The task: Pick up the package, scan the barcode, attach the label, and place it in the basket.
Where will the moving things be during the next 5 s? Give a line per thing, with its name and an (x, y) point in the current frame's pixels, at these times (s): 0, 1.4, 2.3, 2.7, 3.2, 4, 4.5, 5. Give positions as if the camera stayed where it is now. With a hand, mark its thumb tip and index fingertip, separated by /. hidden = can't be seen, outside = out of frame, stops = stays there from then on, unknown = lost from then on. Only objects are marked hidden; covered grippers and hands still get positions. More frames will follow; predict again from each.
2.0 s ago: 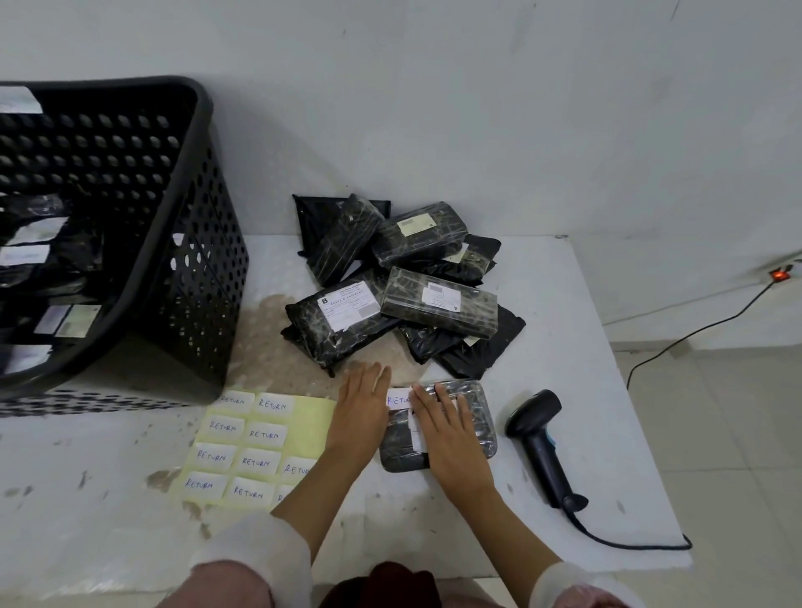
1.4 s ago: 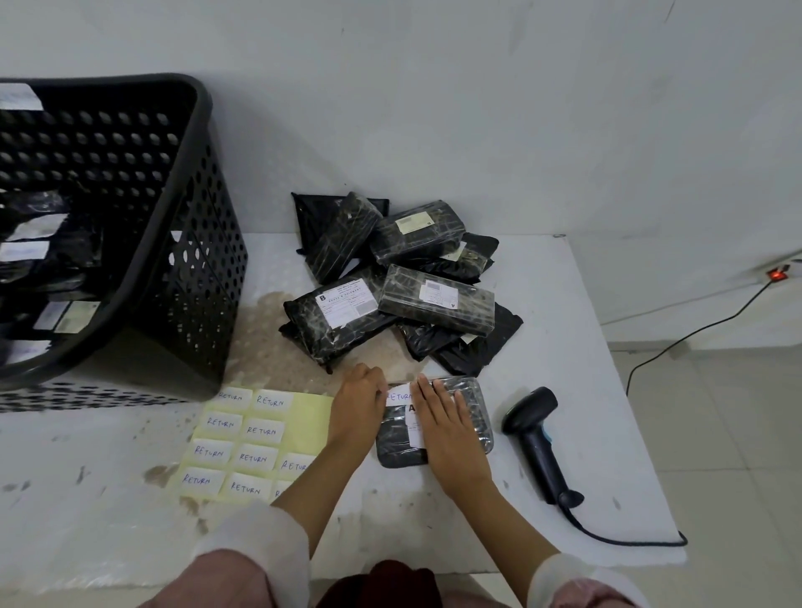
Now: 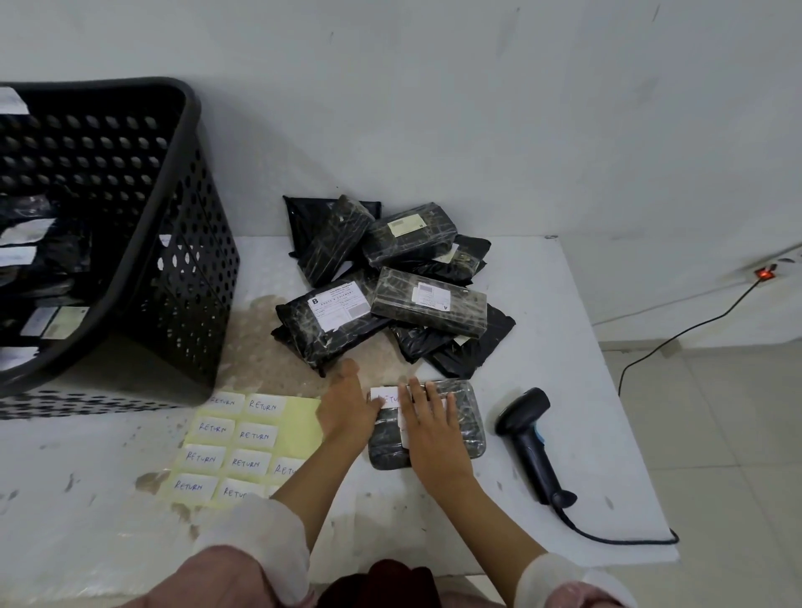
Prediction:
gray wrapped package marked A: (427, 424) (403, 399) outside (60, 264) (105, 292) (130, 310) (115, 312) (115, 312)
white RETURN sticker: (387, 397) (380, 365) outside (73, 249) (116, 276) (136, 292) stops
left hand: (379, 397)/(357, 370) (363, 376)/(367, 366) outside (63, 257)/(66, 272) (102, 303)/(89, 279) (104, 317)/(124, 292) (73, 205)/(98, 208) (220, 177)/(231, 191)
right hand: (407, 445)/(407, 398) (423, 389)/(426, 346) outside/(37, 32) (90, 277)/(137, 201) (171, 294)/(194, 249) (166, 307)/(186, 294) (83, 187)/(97, 194) (306, 190)/(308, 181)

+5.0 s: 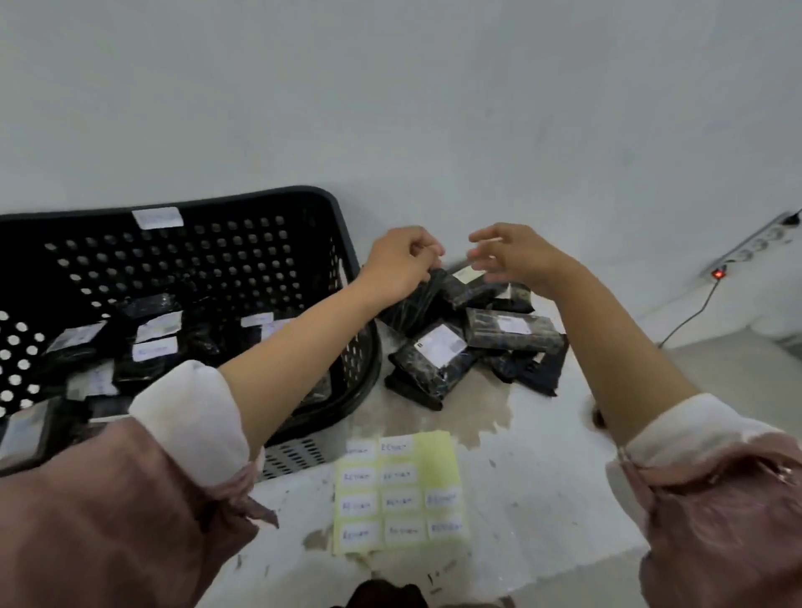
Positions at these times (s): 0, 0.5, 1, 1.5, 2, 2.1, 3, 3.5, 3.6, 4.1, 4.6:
long gray wrapped box with white shipping label: (513, 330) (513, 330) (514, 331) (536, 317) (543, 393) (529, 407) (527, 430) stops
black handheld barcode scanner: (599, 417) (599, 417) (599, 417) (599, 417) (599, 417) (599, 417) (618, 384) (617, 377) (617, 375) (625, 377) (613, 402)
left hand: (433, 245)/(442, 253) (483, 331)/(463, 318) (497, 346)/(486, 326) (522, 282)/(493, 263) (514, 378)/(505, 379) (504, 400)/(487, 399) (503, 461)/(507, 429) (506, 468)/(499, 423) (507, 469)/(499, 423) (506, 465)/(500, 421) (517, 468)/(509, 428)
right hand: (476, 247)/(467, 242) (563, 341)/(572, 336) (539, 329)/(545, 344) (568, 264)/(550, 266) (572, 345)/(564, 331) (604, 364)/(607, 338) (607, 381)/(622, 401) (600, 363)/(624, 396) (602, 361)/(624, 391) (609, 362)/(629, 392) (610, 422)/(615, 410)

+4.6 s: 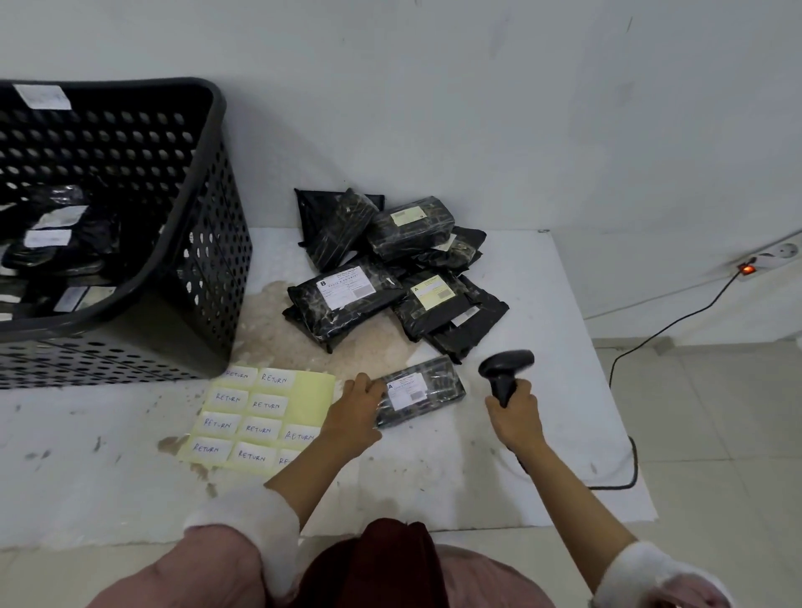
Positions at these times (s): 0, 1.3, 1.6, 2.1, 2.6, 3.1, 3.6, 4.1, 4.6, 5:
long gray wrapped box with white shipping label: (415, 391) (408, 394) (408, 394) (408, 394) (408, 394) (408, 394) (408, 394) (408, 394) (405, 398) (391, 402)
black handheld barcode scanner: (505, 382) (504, 405) stops
white RETURN sticker: (299, 435) (299, 435) (289, 437) (296, 435) (303, 434) (320, 435) (338, 429) (310, 402) (296, 376) (320, 384)
left hand: (377, 425)/(386, 384) (204, 453)/(229, 411) (218, 466)/(249, 421) (213, 475)/(249, 422) (212, 473)/(249, 422) (214, 473)/(250, 422) (214, 471)/(249, 423) (272, 402)/(279, 416) (294, 380)/(294, 380) (323, 385)/(306, 392)
right hand: (491, 401)/(508, 391) (308, 432)/(318, 421) (275, 436)/(298, 425) (295, 428)/(301, 430) (307, 430)/(308, 436) (334, 432)/(326, 436) (353, 430)/(345, 437) (316, 402)/(311, 411) (358, 411)/(376, 393) (366, 435)/(388, 409)

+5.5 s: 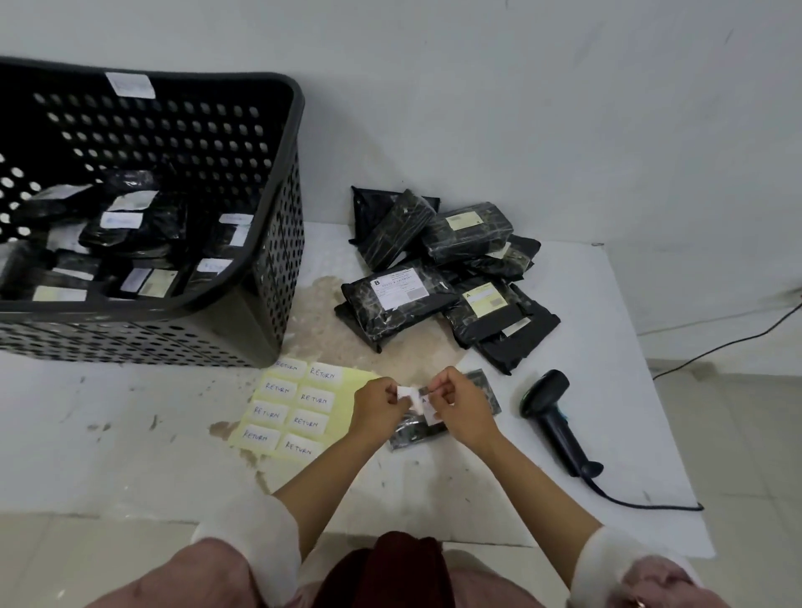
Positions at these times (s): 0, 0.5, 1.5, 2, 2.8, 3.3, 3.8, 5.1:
left hand: (408, 399)/(398, 403) (410, 411)/(407, 412) (409, 405)/(398, 405) (410, 407)/(399, 407) (404, 414)/(401, 408) (401, 413)/(400, 408) (437, 413)/(437, 380) (414, 423)/(386, 383)
right hand: (433, 394)/(431, 391) (437, 404)/(439, 392) (441, 432)/(430, 401) (430, 425)/(433, 391) (421, 438)/(420, 396) (425, 432)/(427, 391) (440, 447)/(432, 401) (436, 451)/(431, 396)

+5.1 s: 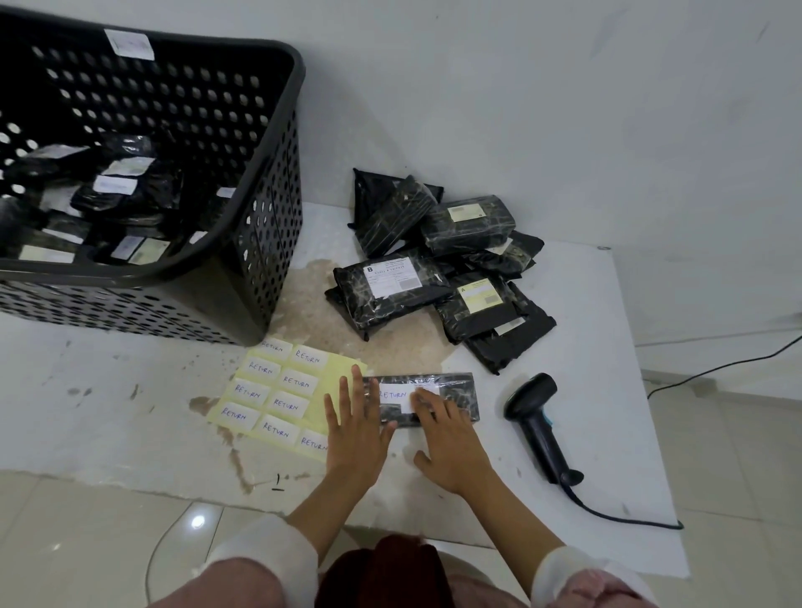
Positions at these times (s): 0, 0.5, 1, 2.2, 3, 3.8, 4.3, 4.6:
long gray wrapped box with white shipping label: (421, 399) (423, 399) (420, 399) (427, 381) (53, 162) (153, 286) (179, 293) (165, 290)
white RETURN sticker: (395, 394) (398, 394) (394, 392) (414, 370) (6, 128) (140, 281) (161, 291) (143, 285)
left hand: (394, 414)/(369, 372) (393, 410)/(383, 382) (383, 423)/(367, 388) (396, 369)/(376, 338) outside/(6, 135) (144, 286)/(134, 273) (149, 313)/(174, 319) (198, 192)/(219, 201)
right hand: (413, 445)/(414, 389) (414, 447)/(413, 389) (415, 447)/(413, 389) (435, 391)/(434, 371) (196, 108)/(230, 87) (217, 179)/(241, 162) (215, 177)/(236, 161) (213, 164)/(235, 149)

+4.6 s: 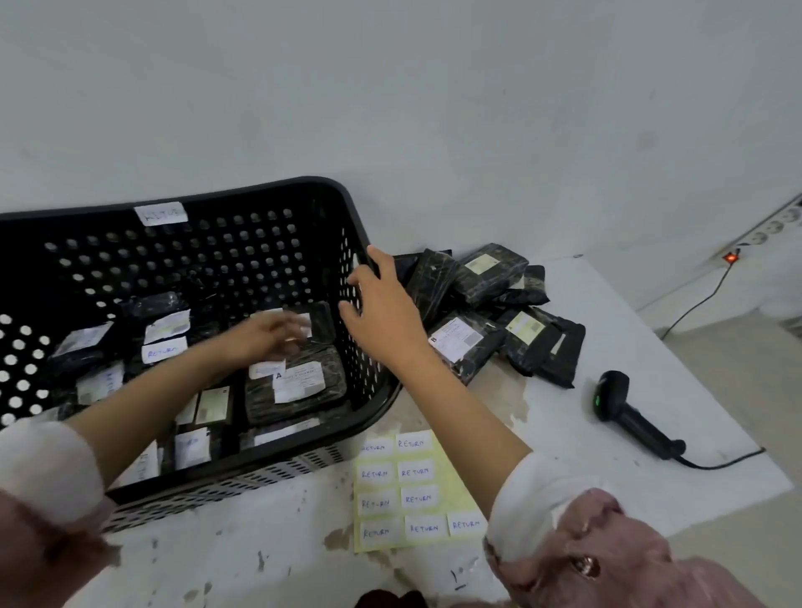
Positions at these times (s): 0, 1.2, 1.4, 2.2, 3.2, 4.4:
black wrapped package marked B: (459, 345) (463, 336) (460, 333) (456, 315) (510, 411) (536, 447)
black handheld barcode scanner: (630, 416) (607, 408) (596, 363) (633, 328) (634, 414) (628, 425)
left hand: (297, 326)/(313, 327) (463, 361)/(455, 362) (460, 372)/(454, 365) (450, 365)/(436, 352) (495, 446)/(495, 448) (408, 528)/(418, 495)
right hand: (344, 297)/(351, 278) (613, 427)/(612, 411) (592, 377)/(601, 379) (604, 329)/(614, 349) (632, 436)/(635, 423) (474, 499)/(483, 490)

